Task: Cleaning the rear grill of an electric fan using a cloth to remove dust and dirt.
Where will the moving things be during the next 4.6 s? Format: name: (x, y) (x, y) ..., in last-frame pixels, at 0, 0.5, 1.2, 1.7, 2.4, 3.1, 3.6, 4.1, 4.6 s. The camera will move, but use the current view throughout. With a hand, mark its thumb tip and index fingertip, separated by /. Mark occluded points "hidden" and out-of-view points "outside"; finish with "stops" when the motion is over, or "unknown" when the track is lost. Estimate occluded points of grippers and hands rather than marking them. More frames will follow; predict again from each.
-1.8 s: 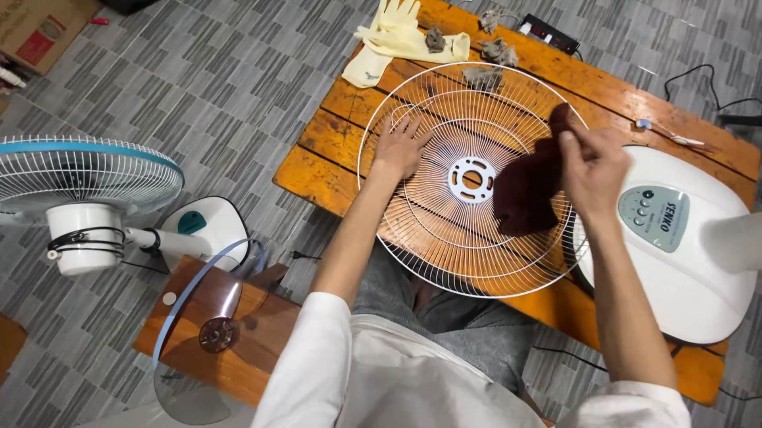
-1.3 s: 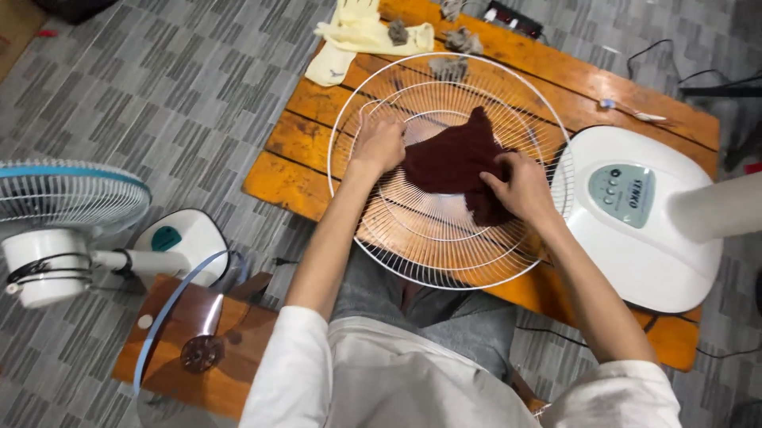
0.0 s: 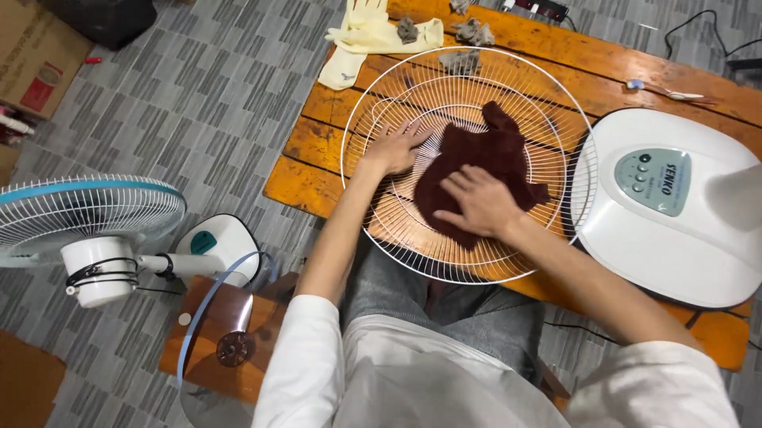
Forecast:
left hand: (416, 151)/(430, 134) (420, 153)/(438, 137) (431, 151)/(441, 131) (431, 154)/(441, 142) (429, 153)/(442, 134) (425, 147)/(438, 123) (427, 148)/(438, 126) stops
right hand: (435, 216)/(444, 185) (434, 210)/(435, 185) (454, 198)/(449, 181) (428, 220)/(420, 206) (442, 223)/(434, 212) (456, 213)/(449, 201) (442, 230)/(436, 215) (440, 206)/(437, 199) (463, 212)/(458, 196)

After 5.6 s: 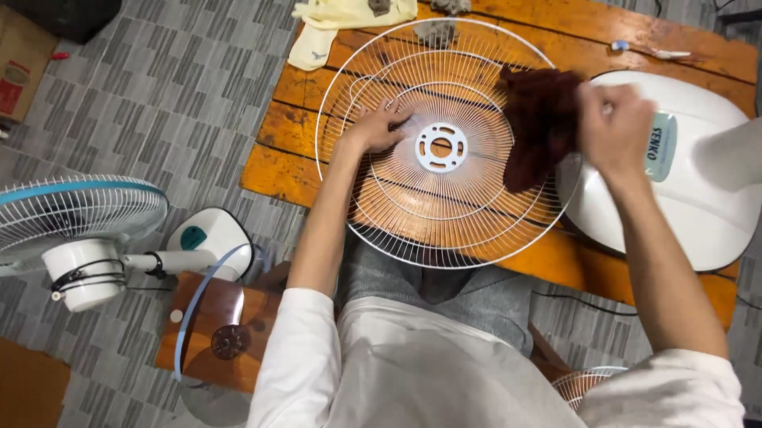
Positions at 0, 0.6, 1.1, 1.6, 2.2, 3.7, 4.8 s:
dark maroon cloth: (542, 121) (477, 149) (477, 144) (473, 142) (468, 138) (467, 131) (461, 123)
left hand: (408, 135)/(416, 107) (403, 132)/(414, 105) (408, 135)/(417, 113) (405, 133)/(414, 117) (407, 133)/(417, 114) (418, 114)/(407, 107) (404, 91)/(401, 84)
right hand: (585, 87)/(587, 115) (440, 208)/(432, 176) (421, 201)/(412, 177) (406, 196)/(409, 183) (439, 184)/(434, 170) (421, 152)/(428, 141) (433, 148)/(440, 138)

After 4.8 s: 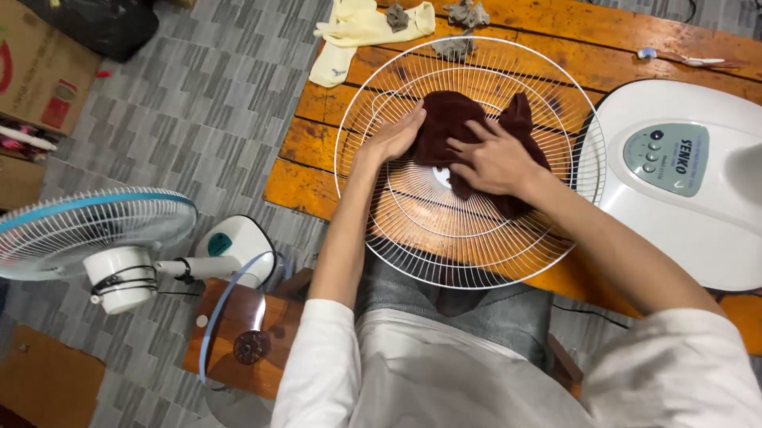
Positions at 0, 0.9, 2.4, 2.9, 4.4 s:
dark maroon cloth: (479, 143) (491, 147) (540, 168) (651, 172) (563, 162)
left hand: (422, 111)/(419, 104) (428, 120)/(432, 115) (435, 153)/(437, 121) (459, 153)/(440, 146) (471, 146)/(470, 115)
right hand: (450, 168)/(458, 156) (454, 178)/(460, 166) (557, 169)/(582, 170) (732, 141)/outside (504, 226)/(497, 217)

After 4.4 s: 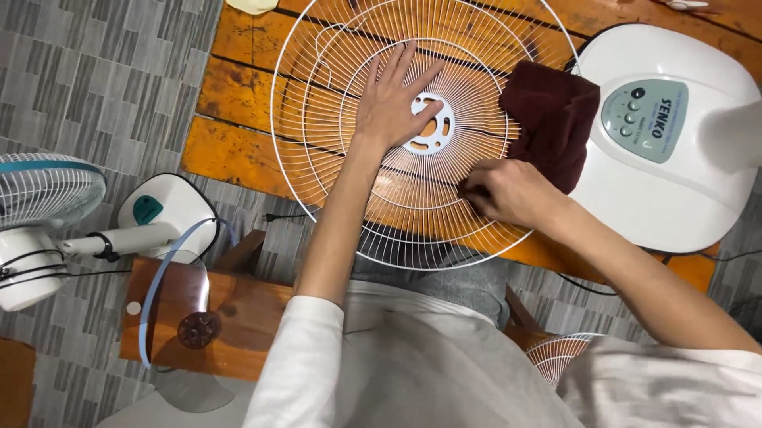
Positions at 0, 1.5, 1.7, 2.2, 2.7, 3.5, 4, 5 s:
dark maroon cloth: (545, 125) (537, 141) (524, 148) (524, 149) (518, 143) (518, 139) (505, 140) (481, 137)
left hand: (442, 103)/(440, 63) (415, 105)/(442, 65) (414, 106)/(442, 67) (412, 107)/(446, 73) (424, 77)/(444, 74) (400, 112)/(398, 110) (454, 207)/(455, 192) (456, 207)/(464, 187)
right hand: (480, 198)/(472, 187) (418, 170)/(422, 164) (417, 200)/(418, 198) (418, 173)/(414, 167) (407, 140)/(402, 136) (411, 161)/(406, 151) (395, 143)/(380, 137) (385, 134)/(378, 123)

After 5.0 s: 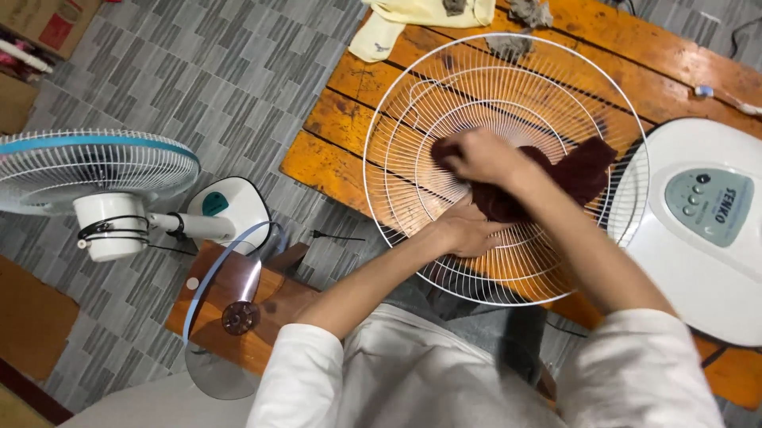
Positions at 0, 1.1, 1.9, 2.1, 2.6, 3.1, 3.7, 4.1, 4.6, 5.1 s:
left hand: (512, 237)/(519, 222) (505, 238)/(518, 219) (503, 239)/(522, 215) (504, 240)/(521, 217) (504, 242)/(520, 218) (500, 243)/(518, 219) (502, 244)/(524, 217) (499, 240)/(519, 214) (500, 242)/(521, 214) (485, 191)/(490, 186)
right hand: (453, 162)/(447, 152) (468, 159)/(462, 152) (467, 141)/(459, 135) (464, 130)/(458, 123) (456, 119)/(447, 119) (455, 119)/(449, 119) (486, 146)/(478, 145) (485, 124)/(477, 120) (493, 135)/(486, 134) (486, 119)/(489, 109)

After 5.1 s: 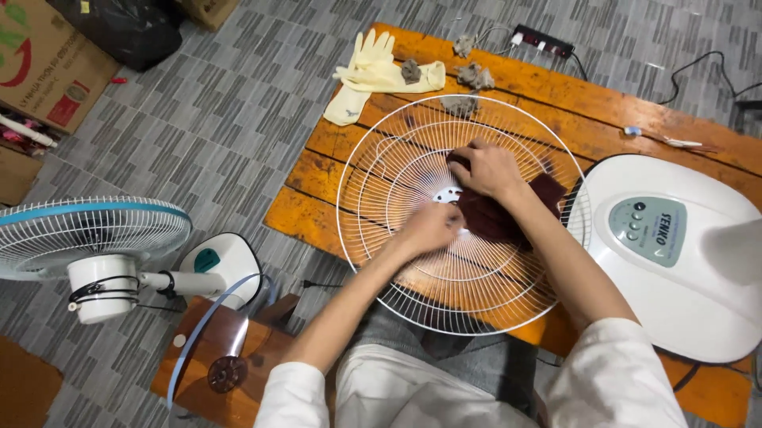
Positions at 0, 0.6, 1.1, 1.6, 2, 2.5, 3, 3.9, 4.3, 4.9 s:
dark maroon cloth: (500, 208) (500, 207) (499, 206) (502, 206) (503, 209) (505, 208) (509, 208) (514, 220) (514, 219) (513, 212)
left hand: (458, 229)/(463, 224) (474, 208)/(441, 155) (475, 208)/(440, 153) (475, 211)/(441, 157) (476, 210)/(441, 157) (474, 207)/(441, 155) (476, 204)/(441, 152) (474, 214)/(441, 158) (473, 213)/(441, 155) (472, 208)/(438, 152)
right hand: (454, 165)/(456, 157) (455, 153)/(456, 151) (454, 153)/(454, 147) (465, 155)/(466, 149) (464, 158)/(463, 153) (478, 165)/(480, 163) (478, 147)/(483, 141) (477, 198)/(473, 189) (472, 197)/(467, 186) (487, 163)/(491, 156)

